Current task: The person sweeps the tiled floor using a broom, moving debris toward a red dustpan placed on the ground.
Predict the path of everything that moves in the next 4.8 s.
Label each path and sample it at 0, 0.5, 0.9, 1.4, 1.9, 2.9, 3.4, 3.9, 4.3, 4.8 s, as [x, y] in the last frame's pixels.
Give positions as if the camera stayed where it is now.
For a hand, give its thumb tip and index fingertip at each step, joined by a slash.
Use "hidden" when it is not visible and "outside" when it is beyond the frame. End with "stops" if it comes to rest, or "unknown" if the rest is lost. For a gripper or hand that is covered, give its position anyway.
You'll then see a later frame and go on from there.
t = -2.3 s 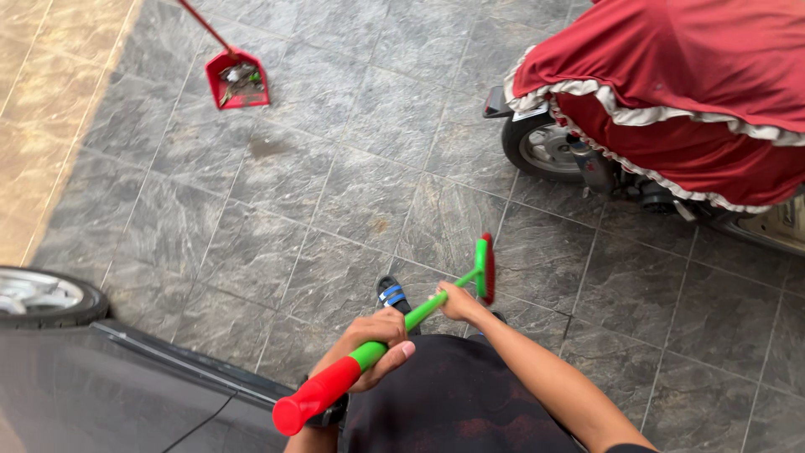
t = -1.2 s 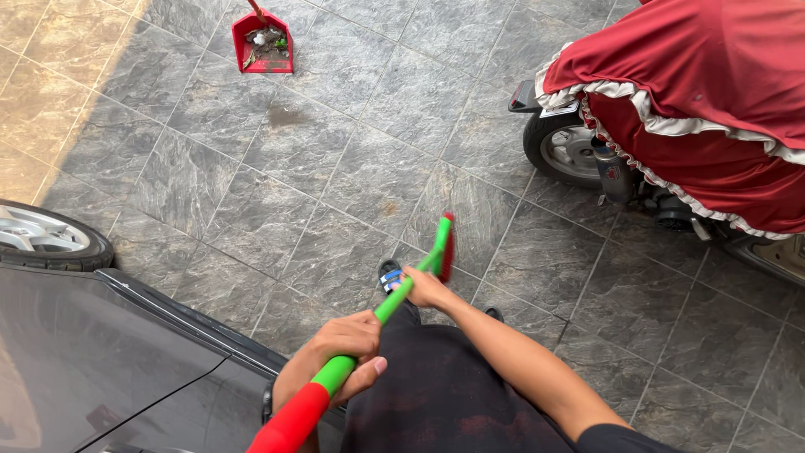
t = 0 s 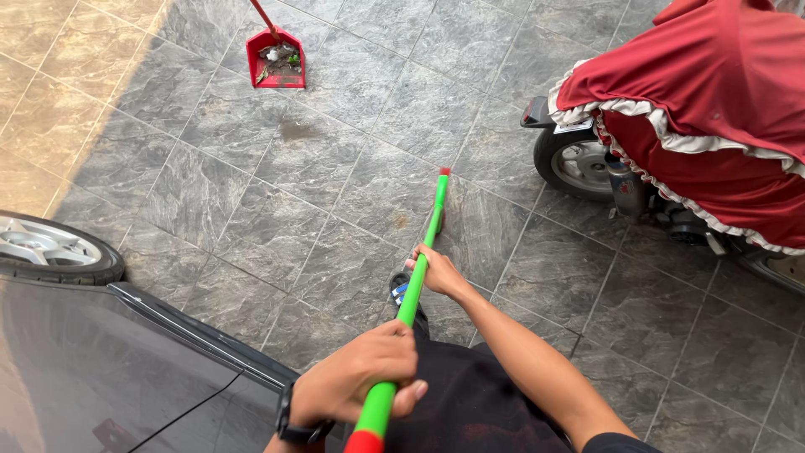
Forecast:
green and red broom: [413, 292] [463, 283] [406, 270] [501, 270] [470, 243] [494, 219] [548, 185] [507, 253] [542, 244] [502, 249]
left hand: [423, 389]/[394, 390] [445, 308]/[435, 315] [425, 328]/[397, 329] [498, 297]/[492, 295] [514, 286]/[492, 288] [522, 228]/[523, 244] [585, 209]/[575, 208] [558, 287]/[535, 291] [562, 276]/[556, 271] [547, 286]/[536, 286]
right hand: [406, 262]/[416, 261] [474, 268]/[482, 260] [401, 249]/[412, 250] [500, 261]/[509, 257] [454, 230]/[460, 228] [476, 214]/[483, 210] [526, 170]/[531, 164] [489, 245]/[494, 234] [524, 239]/[534, 233] [475, 237]/[488, 231]

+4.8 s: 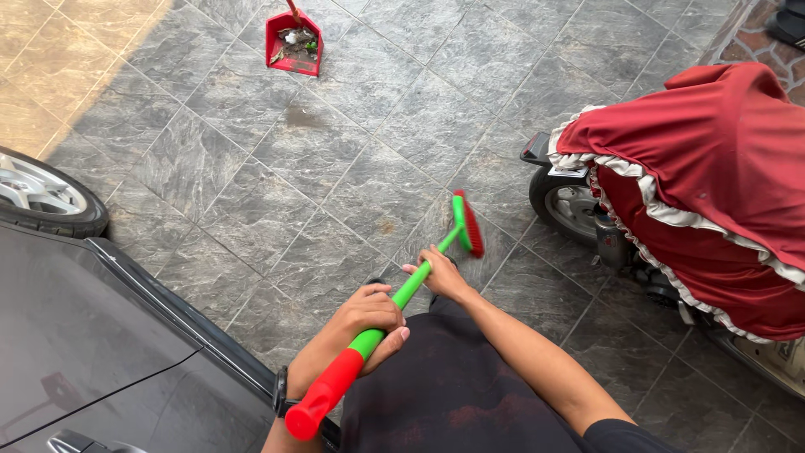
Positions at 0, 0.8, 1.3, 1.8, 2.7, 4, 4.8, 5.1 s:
green and red broom: [411, 286] [424, 285] [387, 286] [380, 296] [376, 327] [302, 281] [301, 237] [295, 262]
left hand: [407, 333]/[398, 330] [418, 332]/[402, 327] [345, 346]/[326, 350] [345, 345]/[335, 342] [350, 375]/[322, 375] [255, 345]/[224, 331] [254, 271]/[230, 262] [217, 295]/[184, 285]
right hand: [406, 269]/[422, 266] [418, 271]/[436, 270] [397, 269]/[412, 270] [391, 275]/[406, 277] [386, 310]/[397, 310] [313, 265]/[325, 266] [316, 231]/[331, 235] [319, 263]/[336, 266]

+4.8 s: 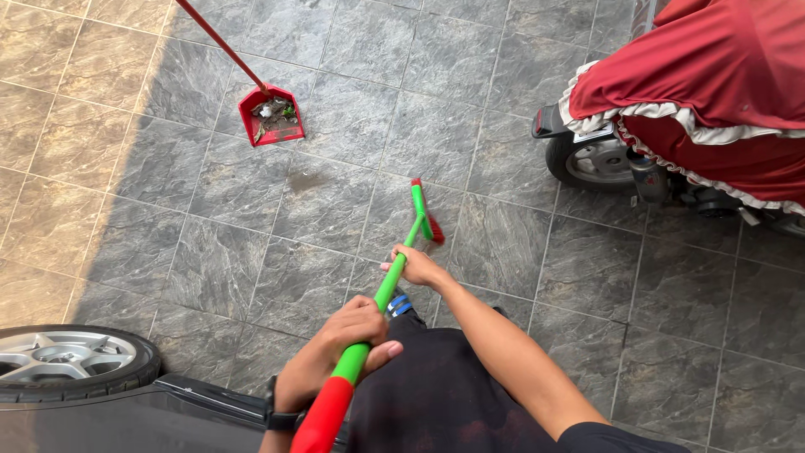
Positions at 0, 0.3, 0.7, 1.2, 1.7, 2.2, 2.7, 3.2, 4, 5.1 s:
green and red broom: [390, 282] [401, 309] [401, 303] [391, 313] [373, 299] [370, 315] [366, 308] [393, 296] [432, 282] [367, 265]
left hand: [400, 344]/[373, 347] [389, 388]/[354, 392] [406, 355]/[380, 362] [361, 376]/[332, 385] [375, 385]/[347, 386] [351, 360]/[322, 371] [352, 419]/[326, 427] [406, 342]/[381, 353] [425, 305]/[413, 320] [359, 296]/[338, 311]
right hand: [384, 266]/[398, 262] [405, 294]/[420, 290] [394, 285]/[407, 283] [401, 294]/[415, 290] [369, 272]/[381, 272] [376, 302]/[385, 298] [367, 286]/[380, 277] [389, 283]/[398, 277] [436, 264]/[445, 256] [372, 250]/[381, 248]

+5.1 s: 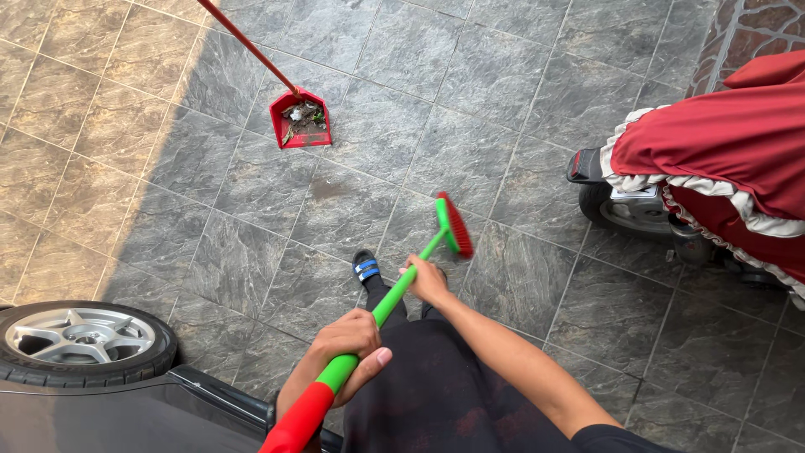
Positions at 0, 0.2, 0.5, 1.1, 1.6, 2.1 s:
green and red broom: [394, 296] [373, 299] [422, 274] [379, 286] [437, 297] [380, 309]
left hand: [387, 351]/[363, 365] [377, 390]/[341, 391] [398, 324]/[384, 333] [392, 368]/[359, 367] [415, 346]/[393, 355] [359, 428]/[320, 435]
right hand: [399, 270]/[408, 269] [371, 282]/[380, 274] [434, 253]/[445, 245] [373, 274]/[387, 267] [441, 281]/[455, 275] [381, 286]/[398, 283]

